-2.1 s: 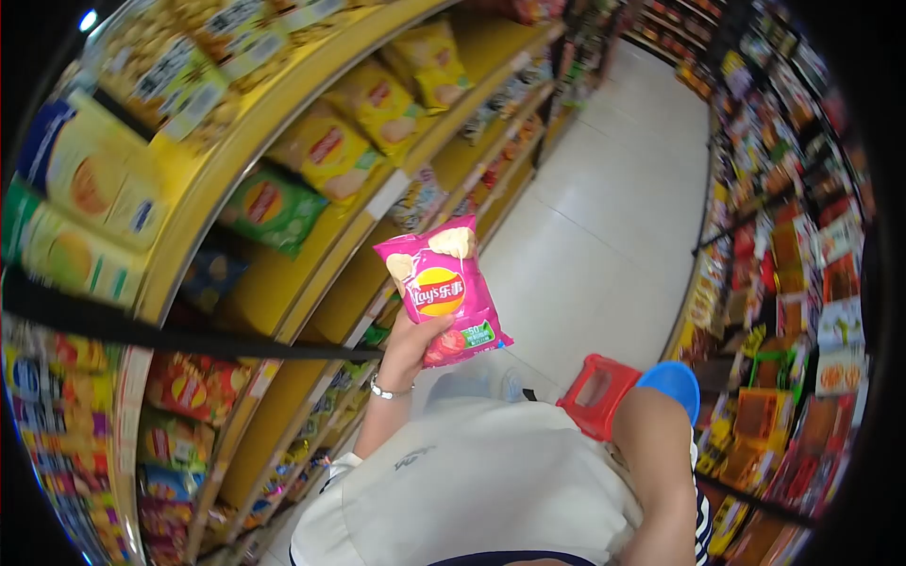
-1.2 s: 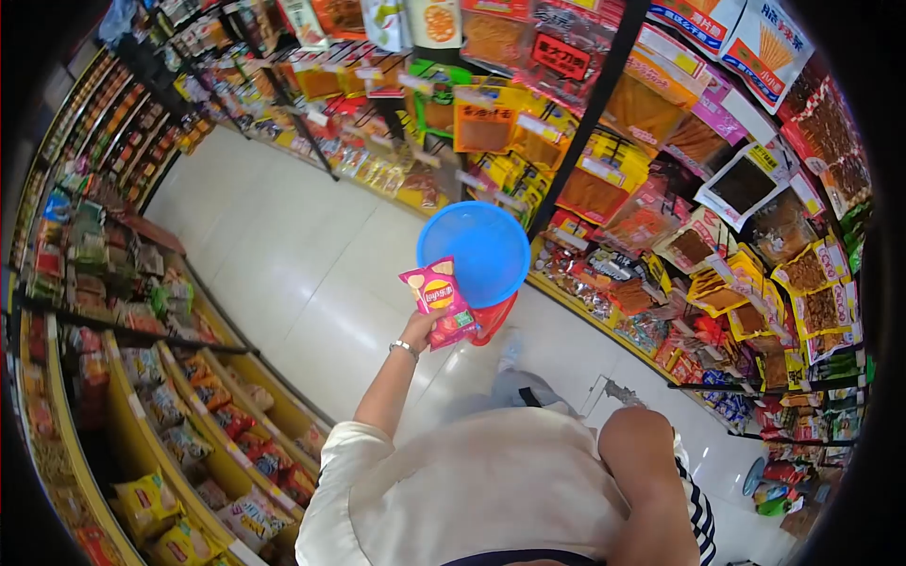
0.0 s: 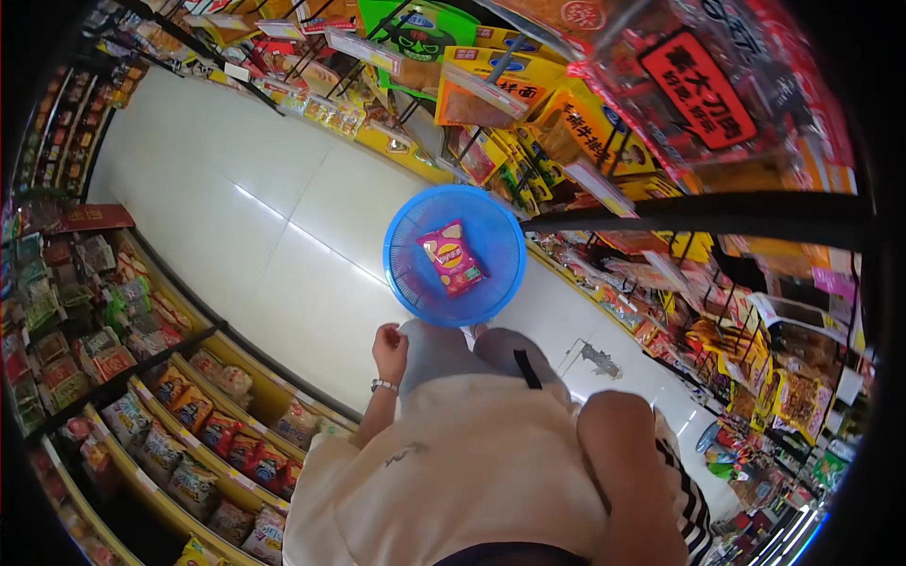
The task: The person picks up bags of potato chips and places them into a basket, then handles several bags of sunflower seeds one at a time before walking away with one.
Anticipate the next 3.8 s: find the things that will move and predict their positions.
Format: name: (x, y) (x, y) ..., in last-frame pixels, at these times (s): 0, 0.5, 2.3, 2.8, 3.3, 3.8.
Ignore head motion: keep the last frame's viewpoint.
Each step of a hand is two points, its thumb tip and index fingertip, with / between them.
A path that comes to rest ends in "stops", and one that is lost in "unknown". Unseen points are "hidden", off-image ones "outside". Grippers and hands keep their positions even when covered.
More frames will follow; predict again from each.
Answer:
pink Lay's chip bag: (452, 259) (452, 259) hidden hidden outside hidden
left hand: (407, 336)/(396, 323) (379, 362)/(374, 356) unknown

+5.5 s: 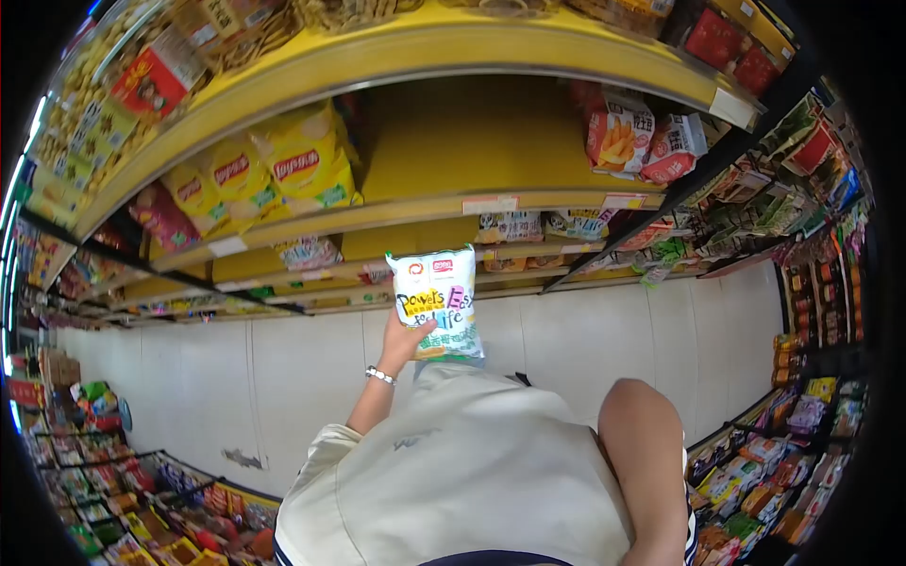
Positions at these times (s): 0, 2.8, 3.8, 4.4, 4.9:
white and teal snack bag: (436, 303) (360, 560) outside (351, 565) (347, 554)
left hand: (442, 331)/(425, 314) (373, 538)/(380, 535) unknown

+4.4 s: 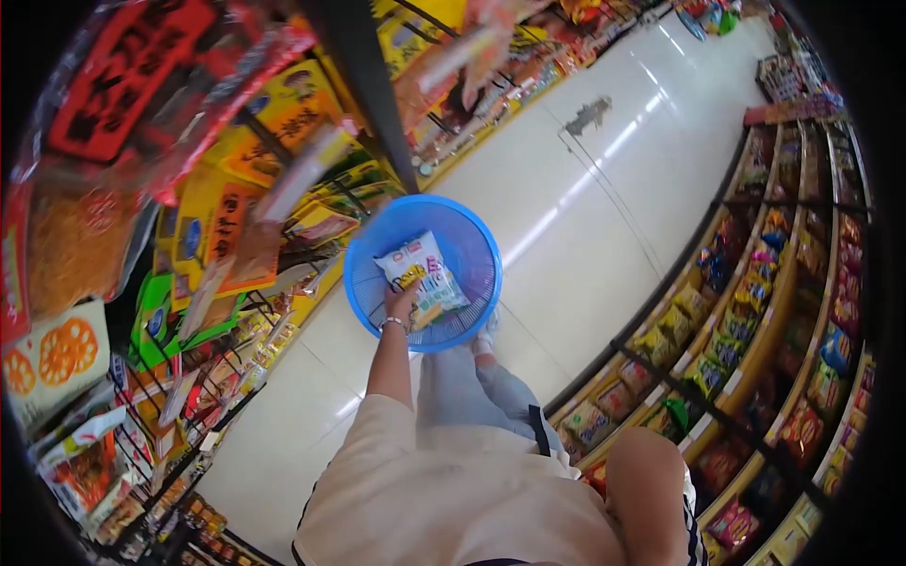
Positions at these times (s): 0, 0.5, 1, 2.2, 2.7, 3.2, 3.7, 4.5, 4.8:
white and teal snack bag: (442, 322) (458, 316) (584, 427) outside outside stops

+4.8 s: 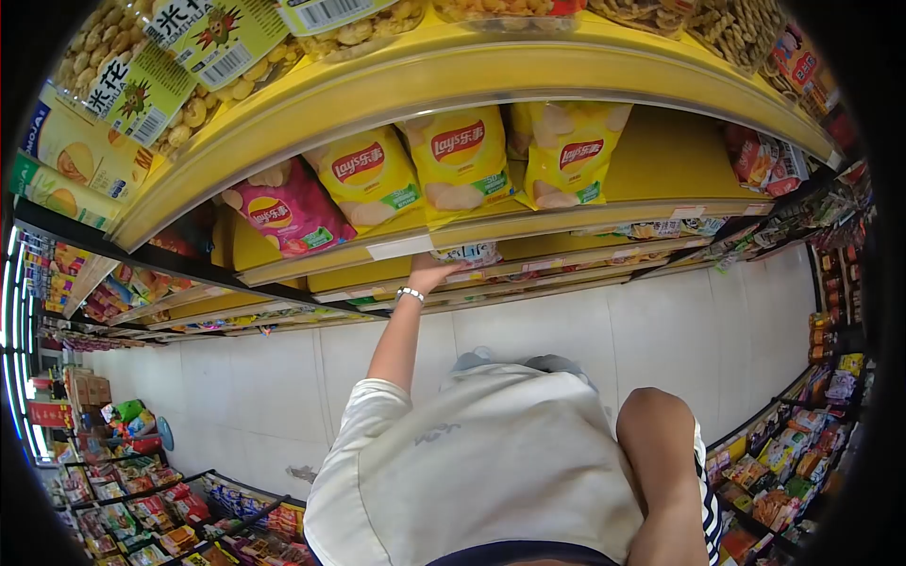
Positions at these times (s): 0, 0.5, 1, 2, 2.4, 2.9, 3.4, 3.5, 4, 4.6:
white and pink snack bag: (466, 253) (461, 287) (480, 398) (498, 555) (491, 540) (491, 537) (491, 537) (491, 537) (491, 539) (490, 547)
left hand: (465, 265)/(451, 252) (465, 312)/(443, 290) (499, 423)/(463, 417) (505, 554)/(501, 555) (496, 541)/(498, 540) (516, 544)/(517, 553) (534, 539)/(530, 543) (532, 539)/(528, 542) (502, 548)/(509, 555) (492, 552)/(487, 554)

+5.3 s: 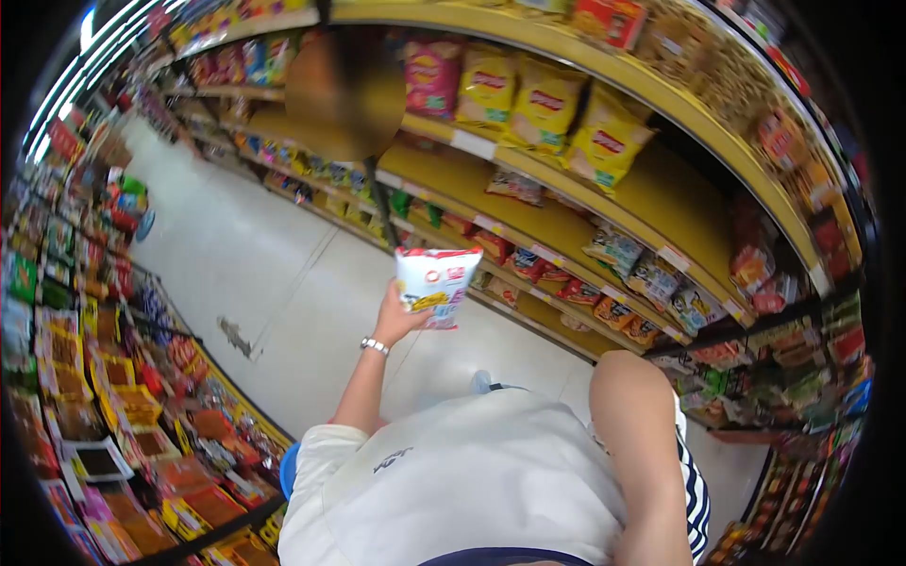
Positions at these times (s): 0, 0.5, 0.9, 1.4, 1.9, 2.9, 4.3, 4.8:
white and pink snack bag: (435, 287) (510, 209) stops
left hand: (429, 310)/(404, 280) (515, 222)/(502, 193) unknown

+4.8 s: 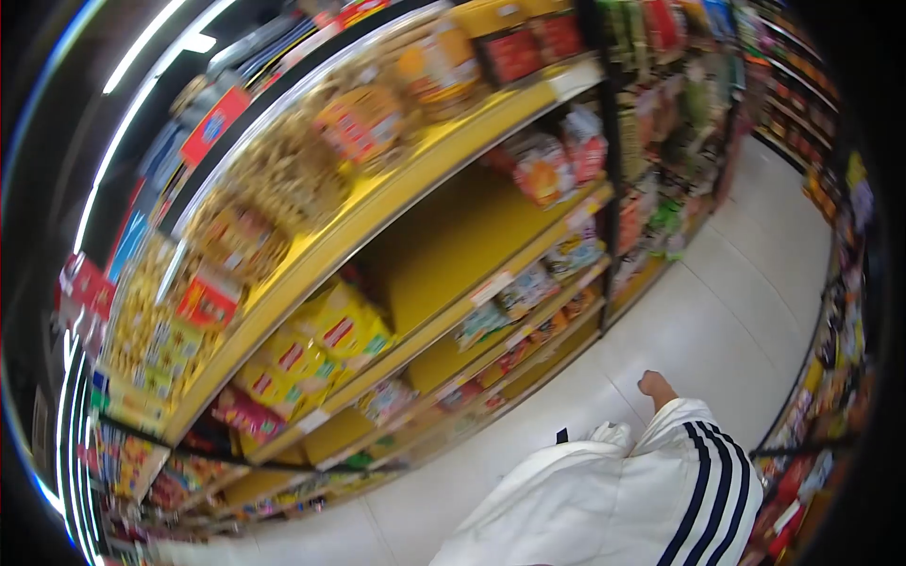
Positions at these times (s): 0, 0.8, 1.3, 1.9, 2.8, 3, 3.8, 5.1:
red sunflower seed bag: hidden (663, 22) (663, 22) (663, 22) (663, 22) (663, 22) (659, 18) (686, 26)
left hand: (469, 493)/(469, 493) (513, 436)/(510, 436) (561, 412)/(556, 412) (665, 52)/(643, 47) (650, 27)/(625, 31) (649, 28)/(629, 36) (649, 30)/(630, 37) (639, 39)/(624, 38)
right hand: (638, 383)/(643, 383) (616, 531)/(617, 533) (660, 489)/(660, 489) (742, 416)/(741, 421) (743, 178)/(738, 174) (736, 117)/(729, 109) (677, 38)/(668, 19) (700, 33)/(685, 26)

